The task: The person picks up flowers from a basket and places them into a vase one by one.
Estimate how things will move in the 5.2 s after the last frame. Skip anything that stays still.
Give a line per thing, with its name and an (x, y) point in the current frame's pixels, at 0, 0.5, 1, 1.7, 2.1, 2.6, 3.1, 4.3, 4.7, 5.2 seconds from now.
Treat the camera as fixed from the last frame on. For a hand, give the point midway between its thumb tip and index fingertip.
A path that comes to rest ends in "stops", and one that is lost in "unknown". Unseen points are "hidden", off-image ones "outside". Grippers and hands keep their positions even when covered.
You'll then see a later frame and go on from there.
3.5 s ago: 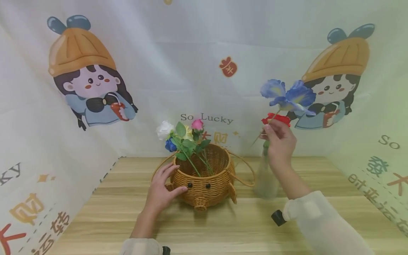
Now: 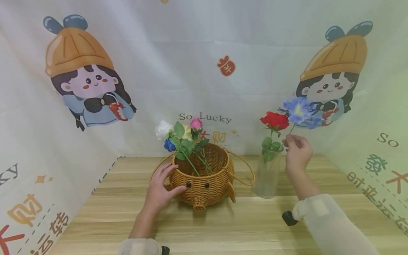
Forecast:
blue iris flower: (298, 115) (293, 121) stops
right hand: (276, 135) (273, 138) (273, 140) (275, 147) (272, 151) (260, 157) (245, 160) (211, 149) (200, 142) (193, 142)

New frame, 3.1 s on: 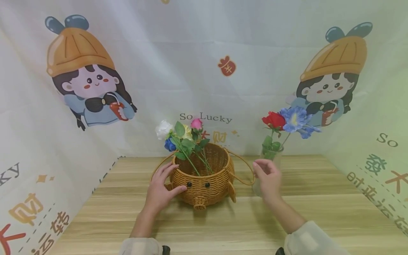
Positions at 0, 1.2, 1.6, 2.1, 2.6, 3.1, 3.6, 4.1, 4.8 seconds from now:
white rose with leafy stem: (174, 140) (174, 140) (174, 140) (174, 140) (174, 140) (174, 140) (175, 140) (175, 141) (182, 133)
right hand: (246, 160) (211, 149) (201, 142) (193, 142) (191, 145) (188, 148) (186, 151) (187, 149) (191, 144)

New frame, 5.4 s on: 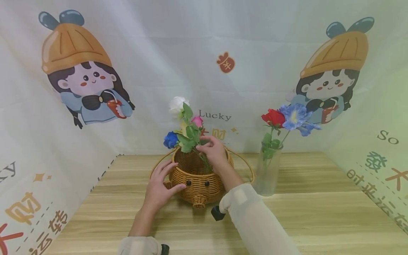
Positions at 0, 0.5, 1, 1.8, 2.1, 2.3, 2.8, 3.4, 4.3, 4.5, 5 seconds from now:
white rose with leafy stem: (186, 123) (185, 122) (184, 126) (200, 114) (207, 108) (213, 105) (234, 96) (252, 88) (274, 75) (278, 71) (284, 80)
right hand: (194, 141) (193, 142) (192, 145) (202, 137) (209, 132) (212, 130) (223, 123) (236, 116) (259, 105) (263, 102) (268, 109)

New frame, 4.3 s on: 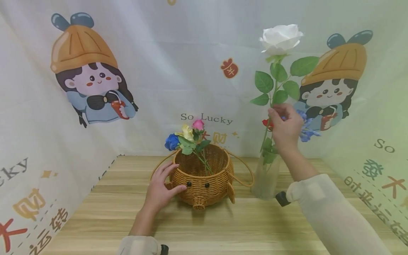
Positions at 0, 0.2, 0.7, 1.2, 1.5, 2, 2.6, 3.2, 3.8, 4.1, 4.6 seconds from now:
white rose with leafy stem: (276, 81) (280, 78) (285, 87) (285, 99) (284, 106) (281, 113) (275, 116) (270, 120) (266, 126) (266, 127) (264, 131)
right hand: (261, 110) (264, 107) (269, 114) (269, 124) (269, 129) (268, 137) (264, 139) (262, 142) (259, 143) (259, 144) (262, 144)

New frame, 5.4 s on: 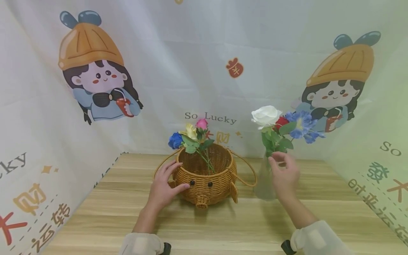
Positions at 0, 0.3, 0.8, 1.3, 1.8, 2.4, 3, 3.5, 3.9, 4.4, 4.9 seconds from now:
right hand: (261, 154) (252, 156) (236, 158) (223, 157) (217, 143) (207, 138) (204, 143) (202, 147) (202, 147) (206, 142) (204, 144)

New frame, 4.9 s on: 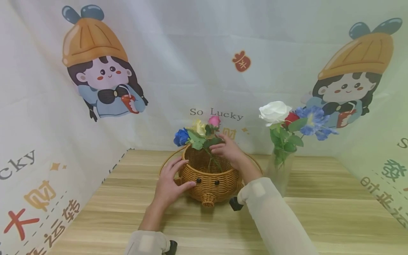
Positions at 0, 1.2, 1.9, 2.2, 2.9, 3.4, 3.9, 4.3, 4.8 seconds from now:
pink rose with stem: (213, 132) (215, 132) (214, 132) (214, 130) (218, 127) (219, 125) (218, 124) (218, 122) (220, 119)

